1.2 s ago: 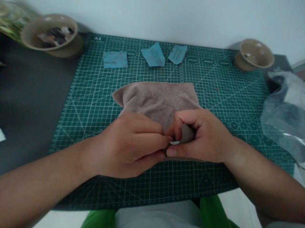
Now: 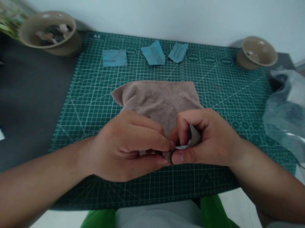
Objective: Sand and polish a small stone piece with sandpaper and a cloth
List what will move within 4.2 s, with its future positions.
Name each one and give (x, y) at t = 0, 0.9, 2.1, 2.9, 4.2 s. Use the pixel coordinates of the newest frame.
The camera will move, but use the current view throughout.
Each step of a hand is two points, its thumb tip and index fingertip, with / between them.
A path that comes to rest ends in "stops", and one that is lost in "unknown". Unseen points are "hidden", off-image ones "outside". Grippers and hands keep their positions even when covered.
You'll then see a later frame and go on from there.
small beige stone piece: (167, 155) hidden (167, 158) (167, 159) (169, 132)
gray-brown sandpaper piece: (193, 137) (184, 138) (198, 137) (198, 137) (206, 80)
left hand: (171, 154)/(166, 154) (168, 152)/(162, 154) (168, 164)/(173, 157) (168, 161)/(172, 160) (169, 141)/(172, 138)
right hand: (168, 158)/(185, 145) (165, 154)/(182, 146) (181, 166)/(187, 150) (178, 165)/(190, 150) (208, 84)/(219, 66)

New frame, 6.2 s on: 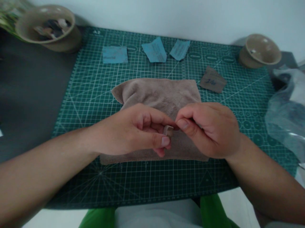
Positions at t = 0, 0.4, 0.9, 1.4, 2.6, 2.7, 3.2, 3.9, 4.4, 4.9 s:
small beige stone piece: (168, 131) (169, 135) (169, 135) (169, 135) (169, 136) (169, 136) (171, 132) (169, 125) (163, 110) (164, 103)
gray-brown sandpaper piece: (213, 81) (213, 81) (213, 81) (213, 81) (213, 81) (213, 81) (213, 81) (230, 68) (173, 88) (185, 94)
left hand: (170, 144)/(180, 142) (167, 146)/(184, 145) (168, 148)/(184, 143) (168, 148)/(184, 143) (172, 148)/(178, 149) (172, 147)/(178, 148) (172, 144)/(186, 133) (171, 137)/(182, 125) (169, 121)/(171, 120) (170, 113)/(181, 99)
right hand: (177, 123)/(176, 128) (178, 124)/(179, 130) (178, 123)/(178, 130) (177, 124)/(178, 130) (172, 128)/(180, 131) (172, 128)/(179, 131) (225, 68)/(228, 67) (217, 76)/(225, 67) (165, 94)/(167, 93) (171, 100)/(171, 97)

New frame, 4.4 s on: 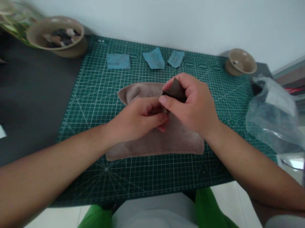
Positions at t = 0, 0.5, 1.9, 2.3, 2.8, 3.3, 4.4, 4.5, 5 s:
small beige stone piece: (165, 110) (166, 104) (164, 106) stops
gray-brown sandpaper piece: (175, 91) (183, 98) (179, 103) stops
left hand: (170, 119)/(171, 118) (170, 112)/(180, 101) (169, 113)/(171, 108) (171, 114)/(171, 108) (169, 114)/(171, 108) (171, 114)/(172, 109) (169, 114)/(172, 110) stops
right hand: (166, 96)/(168, 96) (171, 102)/(171, 99) (171, 106)/(170, 106) (172, 108)/(171, 106) (173, 109)/(171, 108) stops

